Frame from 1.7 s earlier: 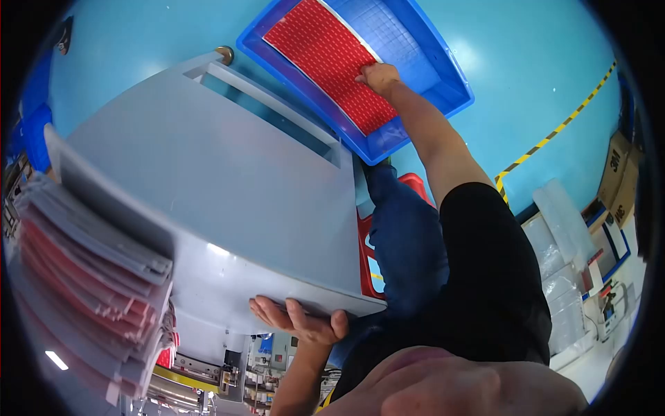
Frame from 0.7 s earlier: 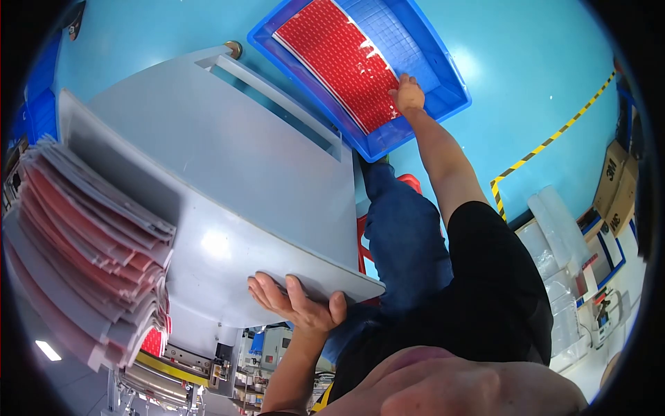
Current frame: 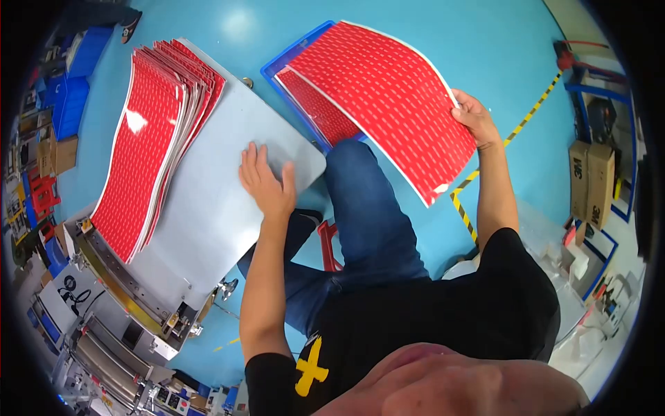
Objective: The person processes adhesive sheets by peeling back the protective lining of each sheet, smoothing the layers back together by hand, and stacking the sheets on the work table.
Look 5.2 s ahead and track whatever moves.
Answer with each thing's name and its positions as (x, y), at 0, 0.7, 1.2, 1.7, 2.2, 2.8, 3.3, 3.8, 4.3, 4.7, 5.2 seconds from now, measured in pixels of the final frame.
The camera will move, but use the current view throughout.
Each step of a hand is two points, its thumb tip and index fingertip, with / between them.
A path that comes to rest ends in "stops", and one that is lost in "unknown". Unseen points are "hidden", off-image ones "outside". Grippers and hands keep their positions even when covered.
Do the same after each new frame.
red adhesive sheet with white border: (382, 102) (240, 241) (233, 236) (231, 226) (232, 223) (229, 224) (224, 233) (225, 233) (228, 225) stops
left hand: (291, 164)/(266, 145) (225, 271)/(225, 262) (288, 226)/(280, 220) (302, 210)/(295, 203) (297, 206)/(292, 202) (188, 263)/(183, 250) (204, 251)/(206, 226) (217, 235)/(193, 232) stops
right hand: (451, 107)/(439, 91) (313, 207)/(299, 183) (310, 210)/(299, 185) (314, 200)/(305, 192) (314, 194)/(308, 193) (311, 188)/(309, 189) (310, 193)/(305, 191) (239, 259)/(220, 241) (251, 200)/(232, 172) (266, 174)/(249, 150) (291, 207)/(273, 179)

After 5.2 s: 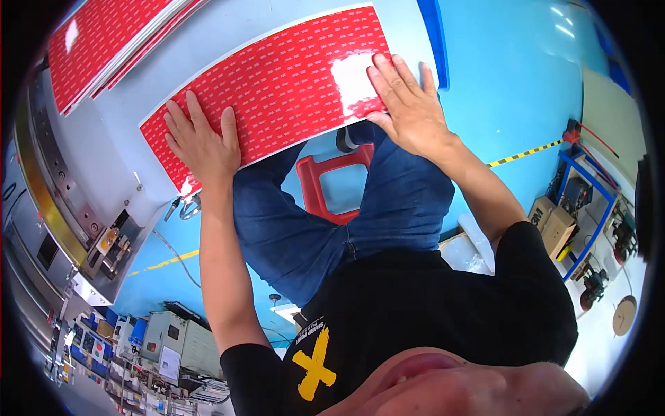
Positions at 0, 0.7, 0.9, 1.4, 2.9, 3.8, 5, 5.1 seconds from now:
red adhesive sheet with white border: (272, 94) (306, 102) (308, 103) (300, 107) (310, 98) (304, 104) (457, 64) (467, 65)
left hand: (229, 109)/(189, 91) (255, 137)/(216, 118) (203, 174)/(173, 178) (186, 188)/(188, 184) (122, 292)/(116, 274) (152, 319)/(131, 291) (251, 164)/(259, 172) (264, 157)/(265, 163)
right hand: (372, 113)/(373, 69) (425, 109)/(416, 106) (438, 114)/(423, 109) (437, 121)/(425, 119) (502, 262)/(519, 215) (525, 168)/(526, 138) (517, 147)/(520, 135) (509, 137)/(512, 128)

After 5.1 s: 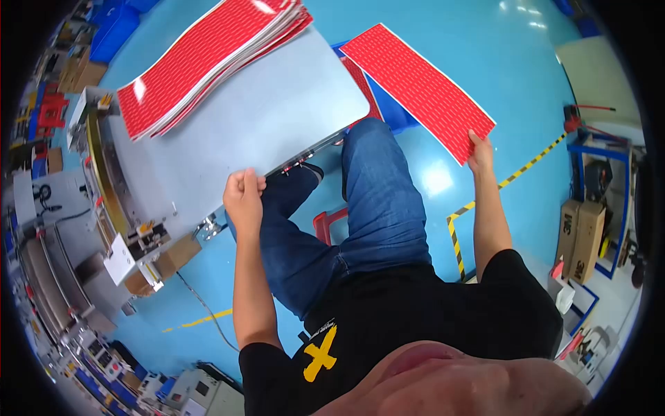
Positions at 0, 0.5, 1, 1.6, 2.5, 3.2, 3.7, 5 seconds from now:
red adhesive sheet with white border: (421, 89) (365, 103) (357, 96) stops
left hand: (250, 169)/(254, 176) (240, 221)/(241, 226) (246, 214)/(245, 218) (334, 127)/(328, 111) (361, 118)/(345, 95) (360, 96)/(342, 80) unknown
right hand: (470, 130)/(472, 123) (393, 127)/(394, 125) (369, 131)/(367, 135) (394, 137)/(392, 138) (363, 100)/(375, 96) (403, 142)/(401, 141) (422, 173)/(420, 166) (330, 222)/(323, 204)

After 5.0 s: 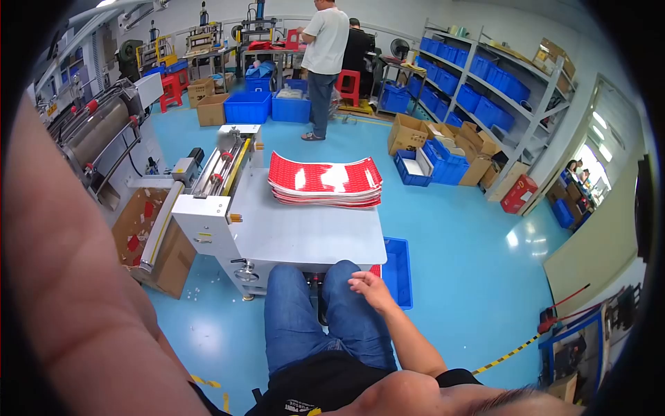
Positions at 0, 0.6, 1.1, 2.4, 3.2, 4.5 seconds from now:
red adhesive sheet with white border: (324, 177) (324, 177) (325, 177) (330, 240) (329, 240) (320, 248)
left hand: (178, 390)/(127, 381) (237, 324)/(207, 201) (306, 189)/(303, 177) (285, 259)/(278, 254) (287, 260)/(286, 261) (262, 247)/(259, 250)
right hand: (354, 281)/(352, 275) (346, 287)/(344, 282) (346, 279)/(344, 279) (340, 263)/(339, 263) (288, 253)/(290, 251) (381, 241)/(379, 245)

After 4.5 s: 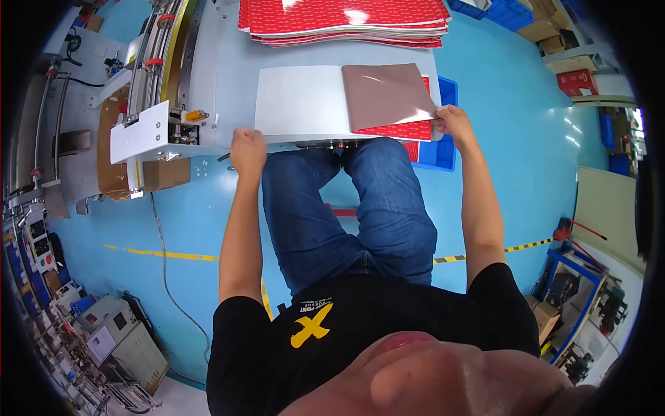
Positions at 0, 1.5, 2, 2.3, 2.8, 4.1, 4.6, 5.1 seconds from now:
left hand: (254, 130)/(252, 132) (314, 109)/(296, 90) (298, 89)/(270, 72) (293, 88)/(262, 78) (420, 132)/(418, 125) (409, 116)/(406, 117) (263, 111)/(270, 102) (353, 90)/(363, 89)
right hand: (439, 109)/(435, 112) (377, 111)/(370, 102) (377, 110)/(372, 104) (411, 118)/(413, 111) (425, 137)/(421, 136) (425, 132)/(420, 134) (432, 137)/(427, 139) (440, 135)/(433, 134)

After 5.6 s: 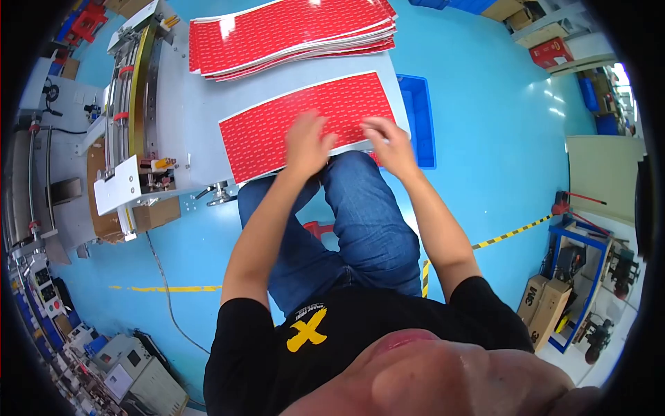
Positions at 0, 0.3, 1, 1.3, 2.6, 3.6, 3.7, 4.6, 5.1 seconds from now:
red adhesive sheet with white border: (308, 123) (310, 119) (313, 122) (312, 122) (306, 159) (306, 159) (306, 159) (306, 159) hidden
red adhesive sheet with white border: (289, 31) (289, 31) (289, 31) (289, 31) (276, 82) (319, 115) (322, 113) (313, 123) (315, 120)
left hand: (334, 137)/(324, 120) (274, 141)/(256, 119) (273, 138)/(244, 117) (265, 136)/(236, 120) (226, 165)/(228, 160) (262, 169)/(263, 169) (257, 166)/(258, 168) (237, 171)/(238, 176) (345, 154)/(335, 139)
right hand: (368, 131)/(365, 120) (309, 126)/(308, 99) (366, 113)/(381, 89) (373, 112)/(387, 92) (393, 111)/(401, 99) (264, 161)/(268, 162) (269, 156)/(272, 158) (388, 116)/(384, 117) (302, 151)/(298, 132)

